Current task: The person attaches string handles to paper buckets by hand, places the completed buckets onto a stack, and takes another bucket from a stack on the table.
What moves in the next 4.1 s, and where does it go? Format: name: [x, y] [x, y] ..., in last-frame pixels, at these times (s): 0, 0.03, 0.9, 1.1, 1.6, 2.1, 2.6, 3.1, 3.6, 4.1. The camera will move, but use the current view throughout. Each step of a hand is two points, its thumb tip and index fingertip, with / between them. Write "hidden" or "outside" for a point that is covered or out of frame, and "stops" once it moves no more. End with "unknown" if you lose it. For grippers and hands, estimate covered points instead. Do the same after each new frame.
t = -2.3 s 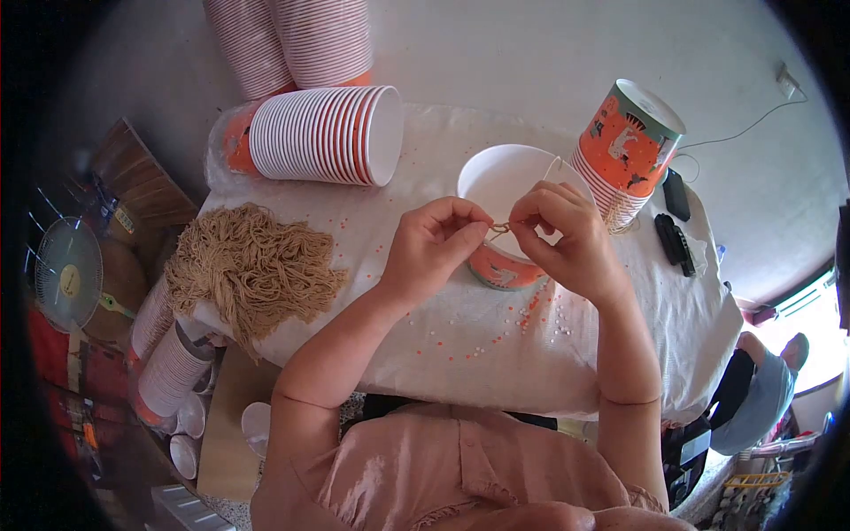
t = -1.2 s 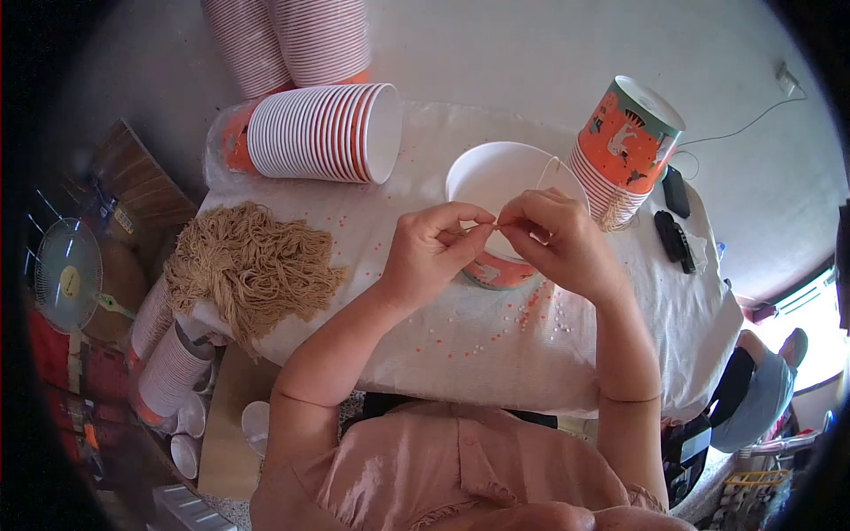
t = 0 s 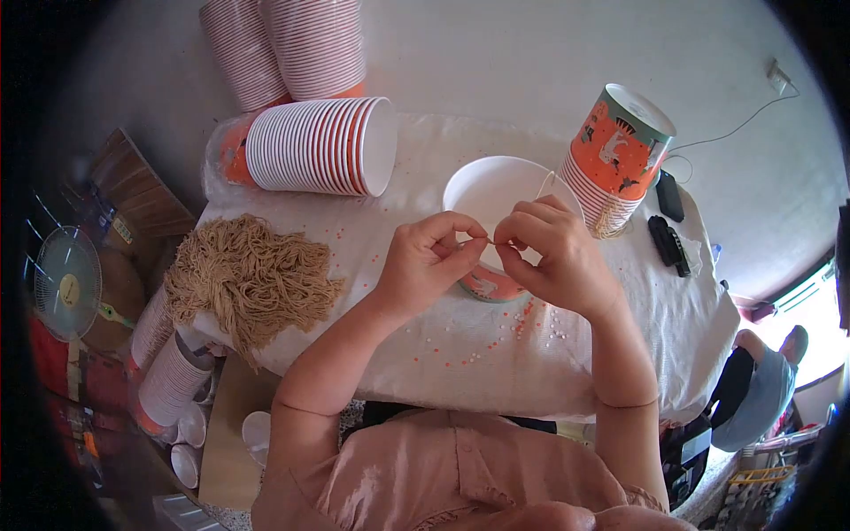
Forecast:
orange printed paper bucket: [505, 223] [505, 223] [504, 221] [504, 220] [507, 219] [510, 220] [511, 224] [516, 224] [528, 217] [524, 217]
tan string handle: [541, 194] [541, 194] [537, 193] [537, 189] [540, 193] [545, 191] [530, 207] [532, 201] [554, 226] [552, 234]
left hand: [480, 243]/[482, 234] [478, 243]/[481, 234] [466, 229]/[462, 225] [465, 230]/[462, 226] [479, 245]/[480, 230] [475, 243]/[472, 238] [473, 241]/[466, 238] [471, 237]/[466, 231] [476, 244]/[474, 235] [463, 231]/[467, 232]
right hand: [509, 252]/[509, 245] [509, 253]/[508, 245] [505, 244]/[507, 234] [512, 231]/[513, 224] [509, 245]/[509, 235] [507, 240]/[509, 230] [557, 201]/[563, 199] [551, 208]/[555, 204] [509, 271]/[505, 250] [510, 273]/[506, 259]

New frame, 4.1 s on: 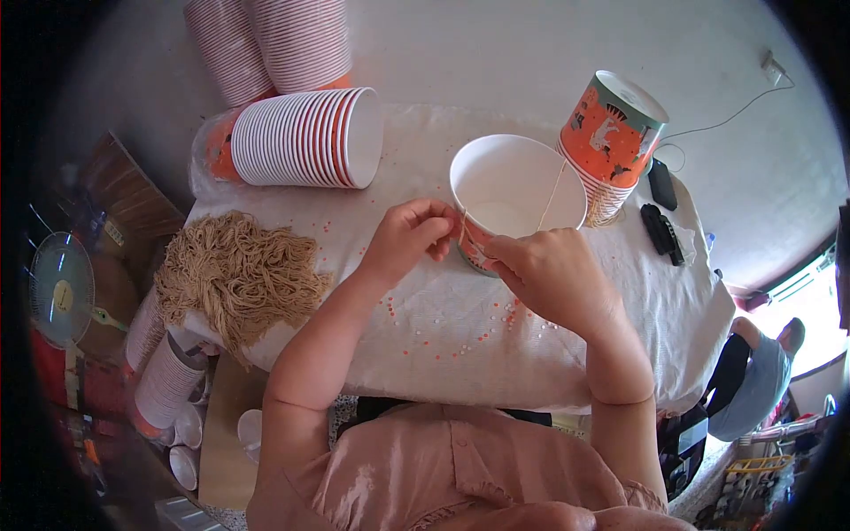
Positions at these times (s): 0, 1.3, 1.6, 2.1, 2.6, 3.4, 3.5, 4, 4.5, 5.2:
orange printed paper bucket: [513, 204] [498, 195] [504, 195] [505, 195] [516, 196] [516, 196] [516, 196] [497, 199] [506, 211] [614, 85]
tan string handle: [542, 222] [525, 222] [527, 221] [522, 222] [521, 223] [526, 221] [524, 223] [512, 196] [500, 182] hidden
left hand: [450, 221]/[454, 221] [439, 202]/[450, 209] [463, 220]/[468, 228] [462, 218]/[467, 221] [463, 208]/[468, 214] [442, 198]/[442, 182] [449, 199]/[454, 178] [441, 210]/[434, 196] [428, 192]/[431, 188] [454, 218]/[452, 214]
right hand: [498, 262]/[495, 248] [493, 256]/[483, 252] [488, 256]/[481, 251] [488, 258]/[475, 250] [487, 265]/[485, 268] [495, 260]/[491, 259] [497, 262]/[495, 262] [557, 216]/[565, 180] [573, 265]/[564, 195] [708, 58]/[690, 59]

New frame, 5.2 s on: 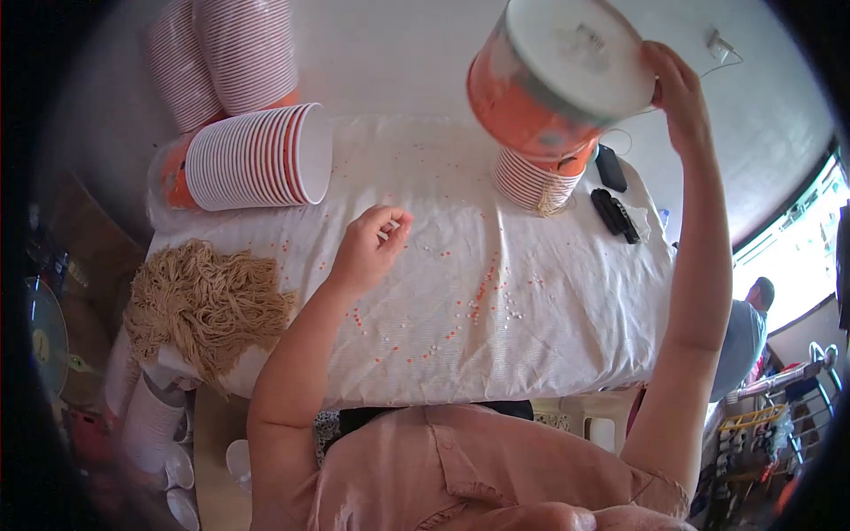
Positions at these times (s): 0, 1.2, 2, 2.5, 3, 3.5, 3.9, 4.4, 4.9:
orange printed paper bucket: [555, 80] [561, 113] stops
orange printed paper bucket: [313, 154] [313, 154] [313, 154] [313, 154] [313, 154] [313, 154] [313, 154] [313, 156] [336, 173]
stack of nested paper buckets: [246, 161] [246, 161] [246, 161] [246, 161] [246, 161] [246, 161] [246, 161] [248, 168] [268, 170]
left hand: [408, 223]/[406, 220] [420, 247]/[421, 242] [420, 245]/[420, 241] [422, 247]/[423, 243] [416, 243]/[417, 237] [348, 194]/[344, 183] [263, 175]/[240, 155] [197, 173]/[172, 177] [211, 181]/[196, 176]
right hand: [648, 47]/[629, 49] [612, 87]/[606, 106] [611, 97]/[605, 111] [611, 94]/[600, 116] [611, 91]/[605, 113] [445, 139]/[445, 113] [307, 205]/[306, 181] [300, 216]/[291, 207] [321, 238]/[320, 233]

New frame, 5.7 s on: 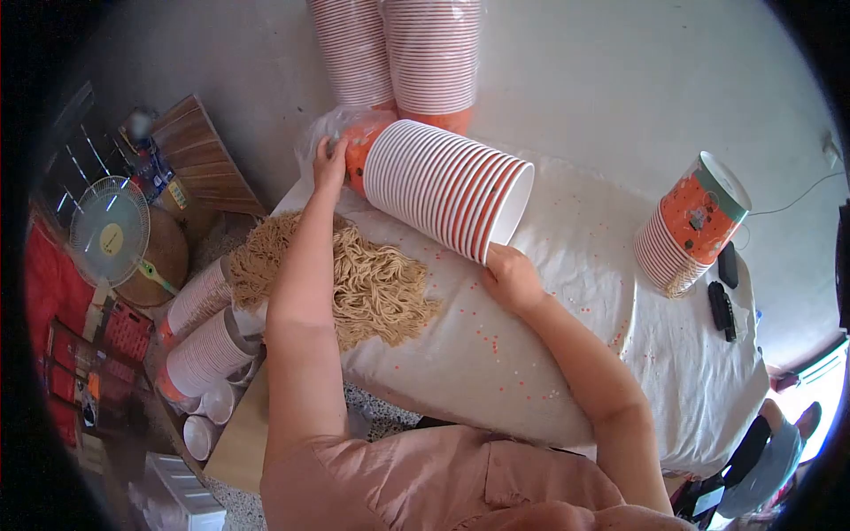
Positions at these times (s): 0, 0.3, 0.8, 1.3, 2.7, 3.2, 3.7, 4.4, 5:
orange printed paper bucket: [509, 211] [529, 238] [530, 240] [513, 208] [519, 197] [548, 214] [588, 274] [586, 260] [590, 261]
stack of nested paper buckets: [436, 183] [454, 204] [468, 200] [455, 179] [446, 177] stops
clear plastic bag: [323, 143] [336, 142] [354, 143] [339, 142] [335, 155] stops
left hand: [344, 135]/[327, 136] [363, 141]/[343, 141] [379, 154]/[354, 143] [390, 150]/[369, 131] [498, 207]/[482, 152] [479, 204]/[471, 153] [590, 263]/[600, 244] [558, 255]/[564, 243] [561, 264]/[568, 249]
right hand: [489, 271]/[480, 256] [503, 297]/[493, 286] [503, 298]/[494, 285] [491, 263]/[486, 254] [505, 257]/[502, 251] [597, 261]/[595, 253] [625, 284]/[618, 266] [643, 277]/[636, 268] [621, 295]/[619, 284]

